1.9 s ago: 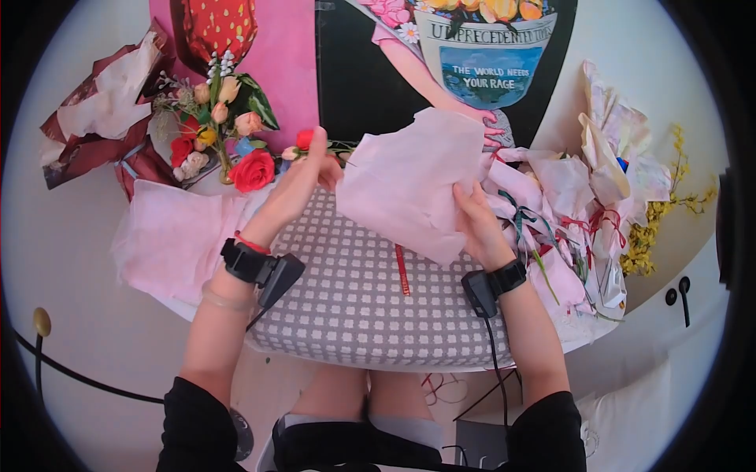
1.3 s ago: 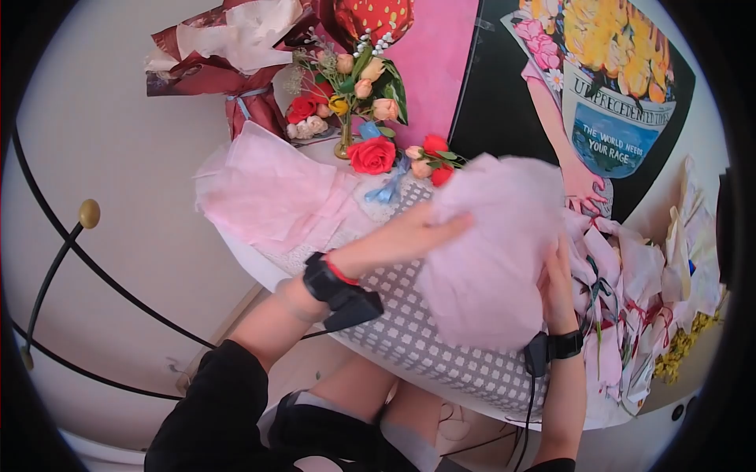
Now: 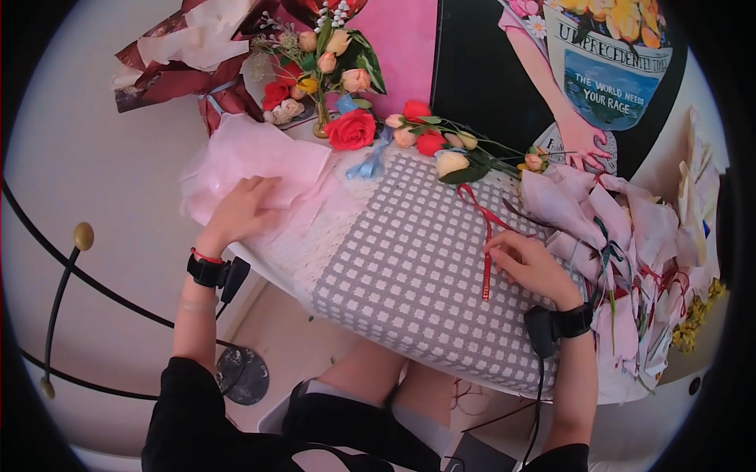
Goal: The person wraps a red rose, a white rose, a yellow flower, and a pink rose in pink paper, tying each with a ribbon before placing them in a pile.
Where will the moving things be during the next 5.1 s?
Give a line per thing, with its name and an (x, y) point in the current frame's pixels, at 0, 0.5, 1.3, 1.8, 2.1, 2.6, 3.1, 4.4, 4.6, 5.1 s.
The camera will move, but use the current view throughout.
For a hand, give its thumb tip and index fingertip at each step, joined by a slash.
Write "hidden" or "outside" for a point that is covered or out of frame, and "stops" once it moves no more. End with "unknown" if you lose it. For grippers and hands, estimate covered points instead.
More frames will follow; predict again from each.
red ribbon: (488, 230) (488, 228) (494, 236) (498, 237) (500, 236) (518, 222) (574, 304) (579, 290) (552, 243) (568, 264)
left hand: (274, 207)/(275, 178) (244, 195)/(249, 162) (338, 122)/(351, 131) (500, 223)/(505, 230) (485, 241)/(489, 232) (497, 227)/(487, 231) (504, 260)/(494, 270) (504, 238)/(496, 255) stops
right hand: (494, 254)/(492, 253) (495, 254)/(492, 252) (499, 249)/(508, 253) (497, 260)/(501, 262) (496, 248)/(504, 254) (530, 232)/(527, 253) (619, 351)/(613, 346) (575, 258)/(579, 253) (554, 259)/(556, 249) (552, 292)/(571, 276)

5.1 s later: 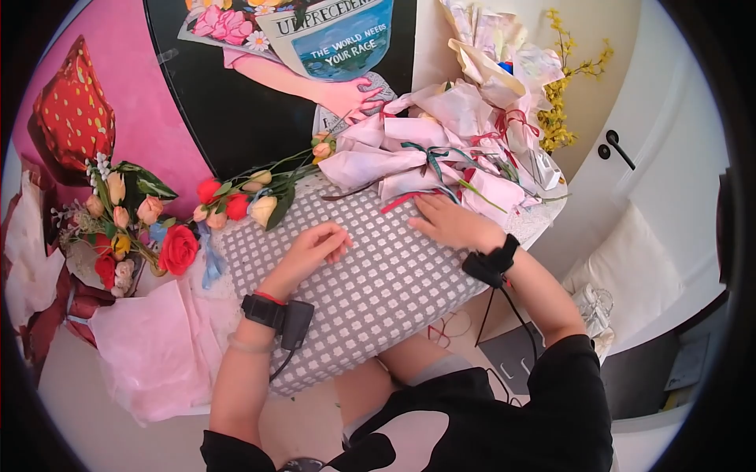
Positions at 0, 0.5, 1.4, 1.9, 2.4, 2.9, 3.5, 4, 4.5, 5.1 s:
red ribbon: (408, 198) (427, 197) stops
blue flower wrapped in pink paper: (384, 165) (383, 165) (317, 141) (249, 187) (240, 183) (223, 192) (215, 202) (260, 184) (274, 175) (283, 178)
dark green ribbon: (430, 156) (427, 157) (323, 196) (269, 220) (272, 231) (260, 229) (250, 225) (286, 216) (296, 215) (298, 223)
cream rose with green leaves: (268, 210) (268, 210) (268, 210) (281, 182) (243, 121) (225, 88) (245, 172) (242, 183) stops
left hand: (344, 232)/(350, 246) (343, 234)/(350, 247) (294, 203)/(306, 221) (263, 198)/(279, 208) (261, 210)/(284, 214) (240, 214)/(265, 219) (229, 211)/(254, 217) (262, 194)/(296, 191) (271, 196)/(297, 195) (277, 199)/(286, 204)
right hand: (415, 226)/(419, 200) (434, 161)/(431, 149) (324, 163)/(320, 177) (306, 174)/(301, 172) (268, 111)/(267, 106) (251, 122)/(264, 118) (286, 168)/(281, 165) (308, 177)/(308, 217) (304, 202)/(291, 213) (303, 201)/(296, 213)

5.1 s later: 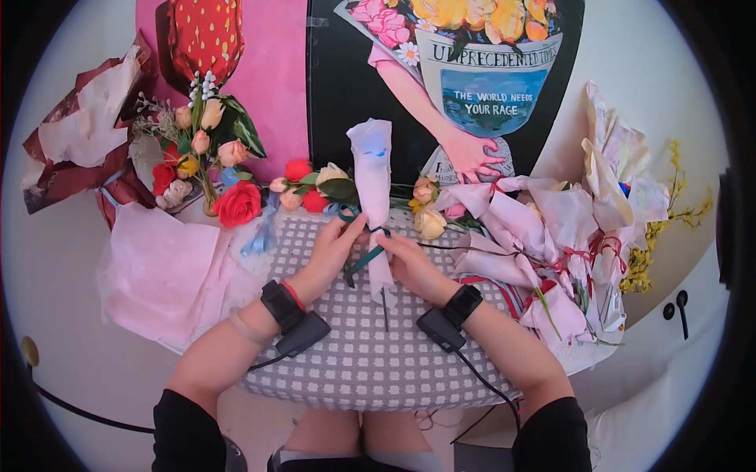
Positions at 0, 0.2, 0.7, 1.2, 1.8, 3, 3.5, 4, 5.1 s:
blue flower wrapped in pink paper: (374, 198) (372, 196) (373, 193) (379, 199) (390, 208) (389, 196) (387, 197) (405, 211) (446, 220)
dark green ribbon: (366, 248) (371, 236) (390, 221) (389, 226) (385, 239) (397, 233) (393, 234) (396, 240) (478, 238)
left hand: (359, 215)/(365, 225) (365, 218)/(365, 225) (349, 209)/(367, 226) (375, 228)/(376, 233) (360, 221)/(374, 232) (371, 224)/(373, 234) (377, 231)/(379, 227) (368, 223)/(380, 229) (366, 221)/(376, 230)
right hand: (383, 231)/(369, 238) (389, 233)/(373, 239) (399, 224)/(377, 233) (393, 229)/(371, 236) (388, 245)/(376, 238) (390, 236)/(380, 235) (391, 237)/(380, 233) (384, 240)/(370, 244) (472, 263)/(466, 273)

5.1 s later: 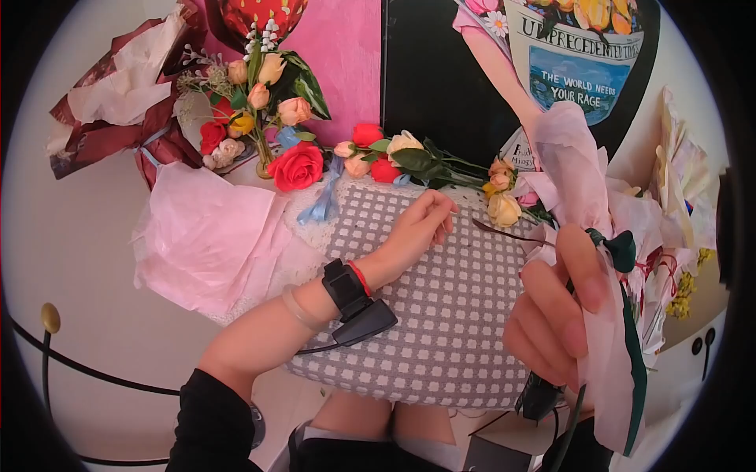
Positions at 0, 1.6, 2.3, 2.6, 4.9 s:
blue flower wrapped in pink paper: (587, 224) (616, 241) (622, 240) (623, 241) (634, 240)
dark green ribbon: (618, 254) (643, 306) (648, 310) (650, 313) (663, 311)
left hand: (447, 199)/(455, 211) (454, 215)/(459, 215) (455, 215)/(460, 216) unknown
right hand: (606, 280)/(600, 292) (622, 326)/(615, 338) (625, 333)/(619, 345) (629, 343)/(621, 355) (646, 335)/(636, 354)

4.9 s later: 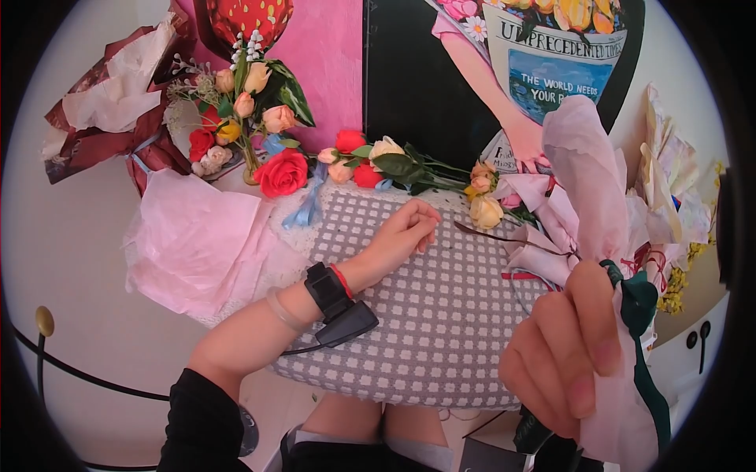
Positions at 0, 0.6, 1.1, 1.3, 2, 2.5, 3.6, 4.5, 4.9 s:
blue flower wrapped in pink paper: (600, 230) (585, 199) (448, 207) (448, 202) (444, 207) (444, 207) (446, 209) (412, 177) (416, 184)
dark green ribbon: (637, 301) (616, 245) (436, 249) (436, 248) (437, 244) (437, 243) (435, 245) (440, 218) (441, 219)
left hand: (434, 219)/(439, 221) (434, 220)/(440, 223) (427, 204)/(443, 218) (427, 204)/(442, 218) (420, 196)/(445, 218) (408, 185)/(444, 211) (432, 214)/(441, 215) (428, 195)/(429, 186) (434, 204)/(432, 195)
right hand: (618, 326)/(609, 346) (583, 236)/(580, 260) (419, 258)/(419, 284) (423, 254)/(421, 281) (424, 251)/(418, 274) (425, 249)/(418, 270) (425, 249)/(420, 277) (465, 219)/(454, 221) (463, 226)/(456, 231)

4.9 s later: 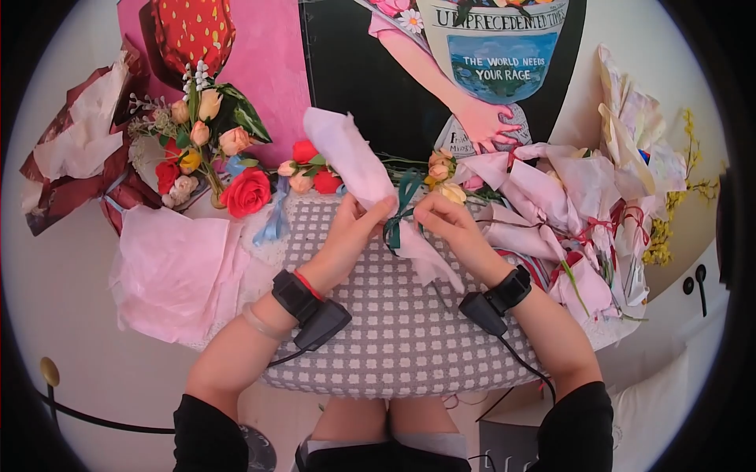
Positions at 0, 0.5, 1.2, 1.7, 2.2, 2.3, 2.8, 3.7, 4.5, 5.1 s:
blue flower wrapped in pink paper: (370, 183) (364, 182) (355, 182) (354, 177) (360, 180) (358, 184) (357, 182) (357, 186) (364, 181) (370, 181)
dark green ribbon: (399, 212) (399, 214) (392, 227) (402, 241) (419, 257) (426, 252) (536, 248) (638, 398) (503, 290) (479, 258)
left hand: (389, 199)/(387, 191) (386, 201)/(383, 187) (389, 200)/(381, 190) (372, 190)/(366, 179) (376, 194)/(370, 180) (374, 192)/(368, 178) (373, 186)/(367, 173) (373, 187)/(372, 183) (387, 197)/(383, 191) (387, 200)/(380, 186)
right hand: (421, 215)/(416, 221) (492, 159)/(480, 160) (406, 245)/(406, 235) (419, 292)/(417, 296) (415, 241)/(424, 241) (425, 227)/(429, 229) (582, 247)/(556, 260) unknown

